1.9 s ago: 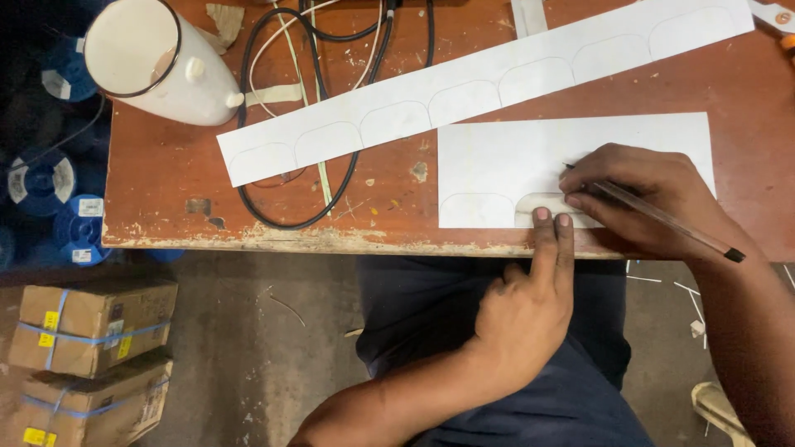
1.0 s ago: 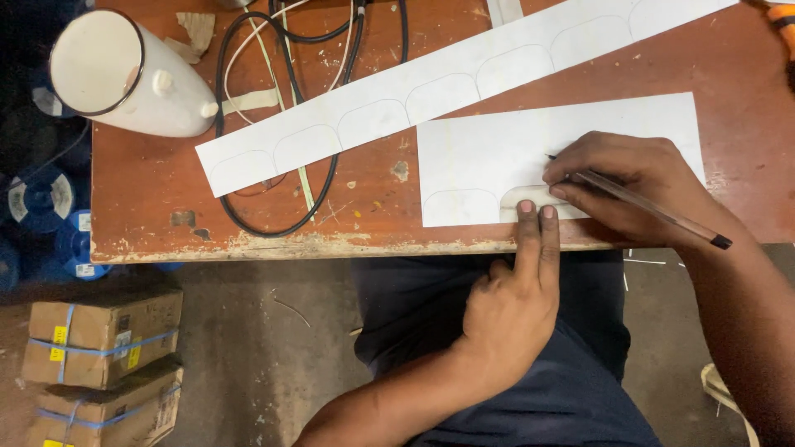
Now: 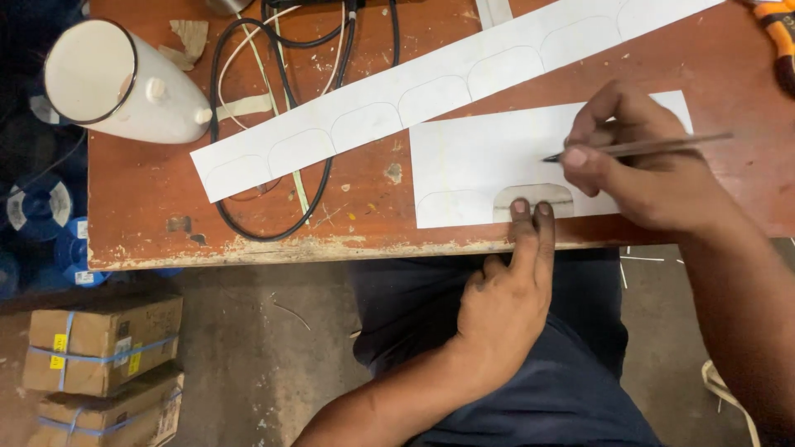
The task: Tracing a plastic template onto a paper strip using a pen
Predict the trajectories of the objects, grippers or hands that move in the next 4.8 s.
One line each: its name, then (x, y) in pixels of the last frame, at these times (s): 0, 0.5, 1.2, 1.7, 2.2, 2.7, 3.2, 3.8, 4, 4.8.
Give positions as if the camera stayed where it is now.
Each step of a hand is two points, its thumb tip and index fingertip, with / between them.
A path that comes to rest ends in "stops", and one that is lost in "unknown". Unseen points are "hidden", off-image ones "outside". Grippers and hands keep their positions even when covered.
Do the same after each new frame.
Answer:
clear ballpoint pen with black end: (640, 148) (522, 155) (550, 139) (626, 142) (631, 167) (729, 165) (741, 169) (749, 166) (749, 165) (641, 126)
small rounded plastic template: (533, 201) (529, 202) (522, 204) (531, 203) (531, 203) (576, 205) (611, 194) (619, 191) (620, 192) hidden
left hand: (521, 260)/(542, 206) (519, 262)/(537, 223) (518, 259)/(538, 206) (515, 256)/(542, 206) (516, 256)/(540, 206) (573, 261)/(585, 208) (610, 251)/(626, 194) (608, 250)/(630, 195) (609, 250)/(630, 195) (612, 256)/(613, 231)
right hand: (564, 154)/(576, 147) (466, 193)/(516, 199) (490, 162)/(535, 179) (546, 161)/(599, 180) (551, 196)/(589, 213) (651, 150)/(631, 152) (631, 168)/(629, 150) (638, 166)/(638, 152) (639, 168)/(638, 152) (573, 187)/(595, 182)

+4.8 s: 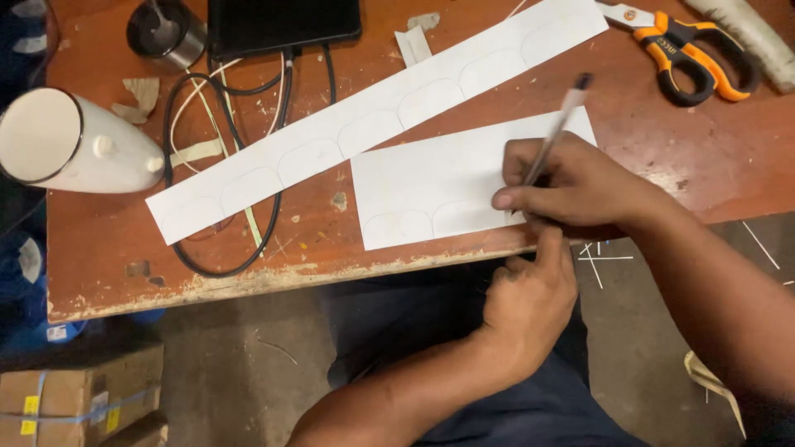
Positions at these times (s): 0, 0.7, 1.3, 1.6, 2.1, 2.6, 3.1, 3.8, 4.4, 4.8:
clear ballpoint pen with black end: (549, 143) (526, 159) (604, 141) (638, 145) (693, 149) (597, 225) (591, 264) (597, 261) (611, 250) (615, 247)
small rounded plastic template: hidden hidden (539, 203) (541, 203) (543, 201) (419, 232) (481, 229) (503, 227) (513, 227) (520, 229)
short wide white paper sheet: (478, 180) (478, 180) (478, 180) (478, 180) (478, 180) (442, 189) (442, 200) (494, 134) stops
left hand: (546, 260)/(545, 238) (552, 254)/(546, 247) (540, 253)/(551, 203) (537, 253)/(552, 202) (540, 254)/(552, 203) (435, 300)/(430, 242) (459, 292)/(474, 235) (496, 292)/(513, 240) (497, 286)/(510, 236) (479, 286)/(507, 238)
right hand: (500, 201)/(519, 195) (485, 205)/(508, 208) (534, 172)/(565, 182) (557, 173)/(588, 187) (588, 173)/(601, 184) (526, 220)/(529, 169) (528, 252)/(509, 209) (532, 230)/(520, 219) (540, 229)/(533, 215) (540, 225)/(532, 214)

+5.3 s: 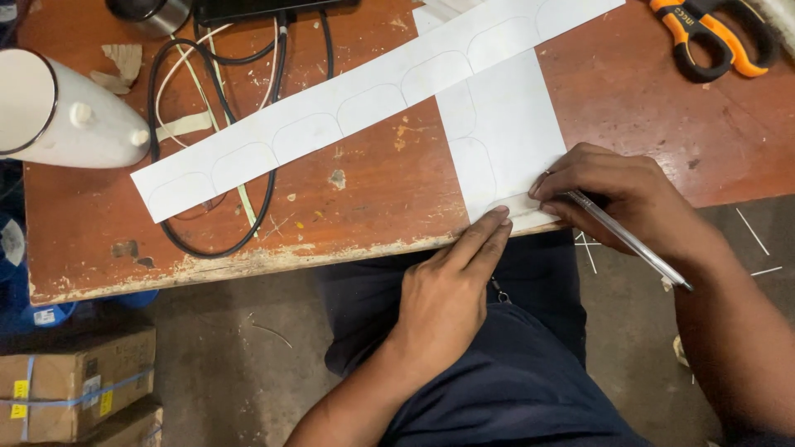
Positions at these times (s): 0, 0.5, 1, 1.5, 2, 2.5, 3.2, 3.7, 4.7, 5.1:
clear ballpoint pen with black end: (619, 232) (618, 236) (632, 229) (636, 225) (531, 155) (504, 181) (508, 169) (551, 138) (687, 143) (593, 200)
small rounded plastic template: (522, 214) (519, 214) (523, 210) (521, 211) hidden hidden hidden hidden (517, 212) (442, 242)
left hand: (475, 271)/(510, 223) (499, 276)/(515, 225) (501, 272)/(525, 216) (499, 271)/(526, 217) (501, 266)/(509, 237) (496, 270)/(507, 251) (495, 266)/(505, 239) (497, 267)/(515, 218) (493, 272)/(517, 222) (429, 262)/(438, 252)
right hand: (544, 211)/(538, 198) (543, 214)/(537, 201) (550, 209)/(541, 196) (551, 211)/(541, 197) (462, 223)/(504, 208) (446, 234)/(497, 224) (446, 209)/(503, 206) (481, 178)/(531, 187) (569, 160)/(583, 163) (525, 185)/(516, 155)

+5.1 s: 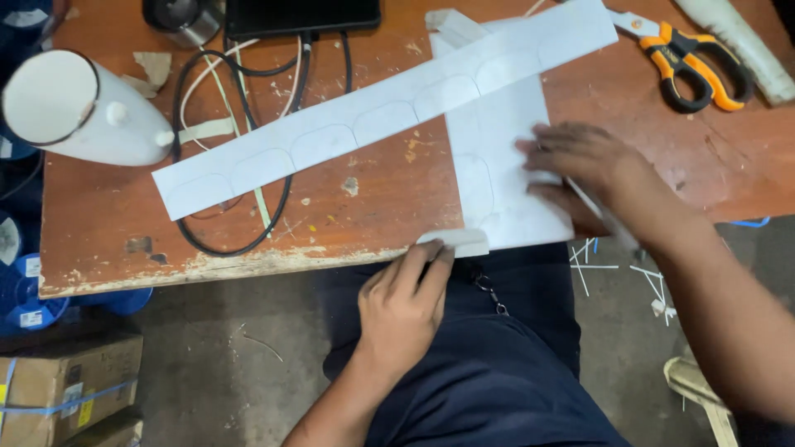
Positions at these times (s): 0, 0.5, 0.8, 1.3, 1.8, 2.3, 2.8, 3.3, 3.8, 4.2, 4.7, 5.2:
clear ballpoint pen with black end: (594, 209) (639, 249) (666, 207) (604, 209) (514, 242) (269, 258) (340, 234) (410, 191) (496, 154) (588, 98) (575, 250) (588, 250)
small rounded plastic template: (453, 242) (417, 240) (434, 243) (449, 242) (446, 242) (444, 242) (441, 242) (439, 242) (441, 240) (444, 240) (495, 229) (503, 225)
short wide white paper sheet: (503, 137) (546, 204) (541, 188) (544, 185) (549, 184) stops
left hand: (441, 261)/(450, 252) (397, 254)/(401, 249) (417, 251)/(422, 245) (441, 261)/(448, 253) (440, 261)/(446, 253) (433, 269)/(435, 265) (426, 267)/(432, 256) (430, 259)/(436, 253) (433, 258)/(441, 251) (433, 256)/(443, 252) (479, 270)/(500, 231) (476, 283)/(496, 234)
right hand: (531, 194)/(523, 166) (564, 225)/(560, 193) (631, 169)/(613, 149) (564, 171)/(530, 153) (475, 209)/(453, 215) (258, 241)/(199, 222) (342, 194)/(286, 180) (419, 164)/(388, 137) (498, 138)/(480, 106) (594, 120)/(571, 37) (518, 229)/(511, 215) (524, 222)/(526, 214)

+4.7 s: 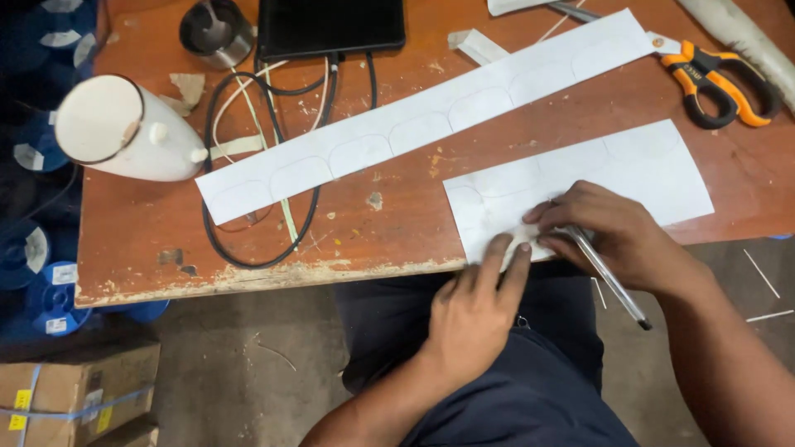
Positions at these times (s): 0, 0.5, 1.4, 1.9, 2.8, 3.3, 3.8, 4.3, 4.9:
clear ballpoint pen with black end: (601, 268) (614, 268) (619, 269) (618, 269) (618, 268) (589, 198) (518, 214) (510, 218) (544, 185)
left hand: (503, 286)/(524, 248) (499, 299)/(520, 251) (494, 299)/(523, 253) (493, 299)/(522, 254) (514, 297)/(538, 249) (521, 290)/(528, 260) (518, 289)/(531, 276) (517, 291)/(529, 277) (515, 286)/(535, 250)
right hand: (543, 246)/(535, 232) (548, 239)/(550, 231) (552, 242)/(553, 235) (550, 240)/(553, 233) (550, 243)/(552, 232) (505, 236)/(524, 220) (472, 254)/(518, 243) (468, 252)/(512, 244) (492, 213)/(531, 217)

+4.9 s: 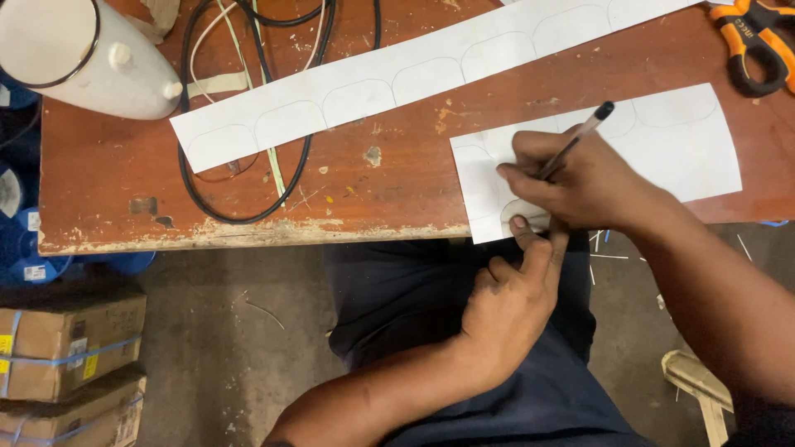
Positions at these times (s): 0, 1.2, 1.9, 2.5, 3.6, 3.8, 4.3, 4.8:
clear ballpoint pen with black end: (566, 148) (652, 194) (618, 177) (644, 179) (650, 180) (681, 164) (558, 133) (554, 136)
small rounded plastic template: (524, 215) (564, 209) (542, 179) (546, 189) (550, 190) (552, 190) (524, 201) (520, 199)
short wide white paper sheet: (596, 161) (547, 177) (533, 155) stops
left hand: (522, 258)/(547, 220) (547, 268)/(581, 214) (519, 249)/(554, 193) (532, 251)/(559, 201) (534, 252)/(560, 203) (534, 248)/(562, 200) (529, 243)/(549, 204) (538, 245)/(550, 209)
right hand: (504, 176)/(548, 183) (598, 177)/(581, 151) (568, 164)/(561, 136) (570, 184)/(569, 141) (575, 186)/(573, 141) (591, 160)/(577, 135) (490, 175)/(519, 188) (489, 172)/(513, 187)

